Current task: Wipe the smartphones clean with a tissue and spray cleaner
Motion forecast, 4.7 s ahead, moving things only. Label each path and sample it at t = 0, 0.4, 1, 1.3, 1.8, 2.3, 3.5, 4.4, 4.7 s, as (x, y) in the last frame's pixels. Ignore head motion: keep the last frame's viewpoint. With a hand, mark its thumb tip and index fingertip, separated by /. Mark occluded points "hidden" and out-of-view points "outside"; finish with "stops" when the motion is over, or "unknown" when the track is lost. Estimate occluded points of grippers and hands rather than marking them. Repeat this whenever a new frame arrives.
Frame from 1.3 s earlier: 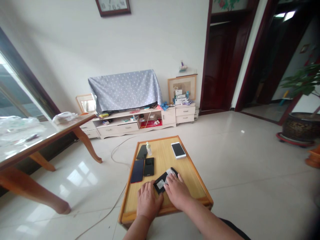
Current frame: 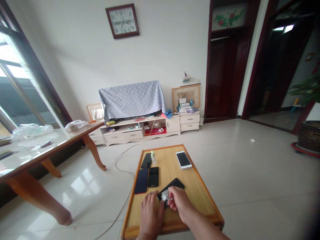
crumpled white tissue: (167, 197) (165, 196) (171, 201) (174, 201) (173, 203) (171, 198) (172, 191) (173, 187) (171, 188)
left hand: (161, 202)/(158, 193) (160, 193)/(160, 187) (173, 195)/(177, 195) (180, 204)/(182, 202) (173, 198)/(175, 199) unknown
right hand: (170, 192)/(170, 197) (165, 186)/(168, 199) unknown

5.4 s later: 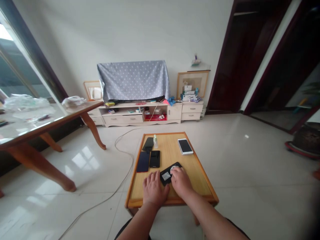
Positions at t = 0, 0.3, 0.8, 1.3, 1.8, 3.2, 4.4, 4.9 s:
crumpled white tissue: (174, 169) (174, 168) (168, 171) (164, 174) (165, 175) (174, 173) (168, 169) (173, 163)
right hand: (175, 176)/(169, 175) (173, 175)/(169, 171) (164, 181)/(162, 173) (162, 180)/(159, 174) (163, 181)/(160, 174) (171, 183)/(170, 177) (167, 176)/(164, 171) (169, 172)/(166, 167)

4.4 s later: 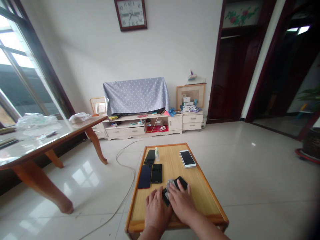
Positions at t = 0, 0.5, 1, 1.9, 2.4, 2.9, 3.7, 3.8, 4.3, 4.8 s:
crumpled white tissue: (170, 185) (175, 178) (175, 182) (180, 186) (179, 188) (180, 188) (177, 186) (172, 191) (168, 193) (167, 194)
right hand: (170, 193)/(167, 187) (172, 188)/(169, 183) (173, 193)/(170, 184) (176, 201)/(176, 190) (181, 203)/(175, 193) (185, 183)/(182, 183) (178, 193)/(172, 188) (175, 197)/(168, 192) (174, 197)/(169, 195) (169, 197)/(167, 193)

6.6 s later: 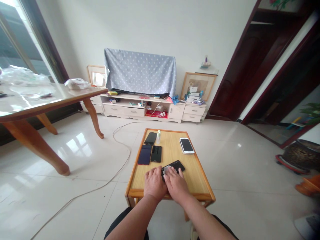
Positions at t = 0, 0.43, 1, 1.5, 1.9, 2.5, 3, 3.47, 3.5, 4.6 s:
crumpled white tissue: (167, 170) (166, 169) (171, 166) (178, 167) (183, 167) (175, 172) (174, 171) (170, 167) (171, 166) (185, 160)
left hand: (165, 179)/(162, 167) (164, 178)/(162, 167) (165, 182)/(163, 169) (165, 184)/(162, 169) (166, 182)/(164, 169) (169, 179)/(168, 167) (167, 177)/(167, 166) (167, 177)/(165, 163) (168, 177)/(165, 163) (171, 178)/(168, 167)
right hand: (167, 174)/(166, 169) (165, 172)/(162, 167) (171, 171)/(168, 166) (175, 174)/(172, 168) (180, 173)/(179, 167) (175, 177)/(172, 173) (173, 175)/(170, 171) (171, 172)/(167, 166) (172, 170)/(169, 165) (184, 165)/(182, 160)

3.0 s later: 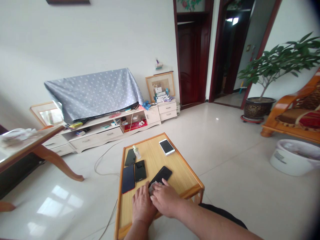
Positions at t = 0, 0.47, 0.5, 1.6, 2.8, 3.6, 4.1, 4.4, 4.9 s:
crumpled white tissue: (154, 186) (150, 184) (150, 183) (164, 167) (161, 179) (160, 171) (159, 173) (161, 172) (163, 172)
right hand: (153, 192)/(152, 188) (151, 190)/(147, 185) (152, 187)/(149, 182) (164, 173)/(162, 168) (158, 188)/(157, 186) (157, 178)/(156, 174) (155, 182)/(155, 175) (159, 179)/(158, 174) (160, 180)/(160, 176)

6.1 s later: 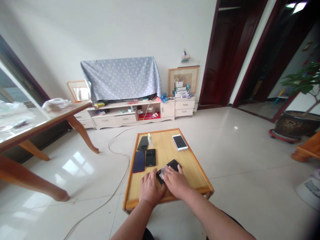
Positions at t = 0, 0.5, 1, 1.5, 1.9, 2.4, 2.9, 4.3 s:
crumpled white tissue: (164, 171) (165, 165) (170, 164) (168, 172) (164, 178) (166, 179) (165, 175) (165, 171)
right hand: (165, 174)/(162, 172) (165, 169)/(161, 166) (168, 171)/(166, 166) (167, 177)/(165, 174) (164, 186)/(163, 180) (165, 183)/(163, 180) (165, 180)/(162, 177) (165, 177)/(163, 171)

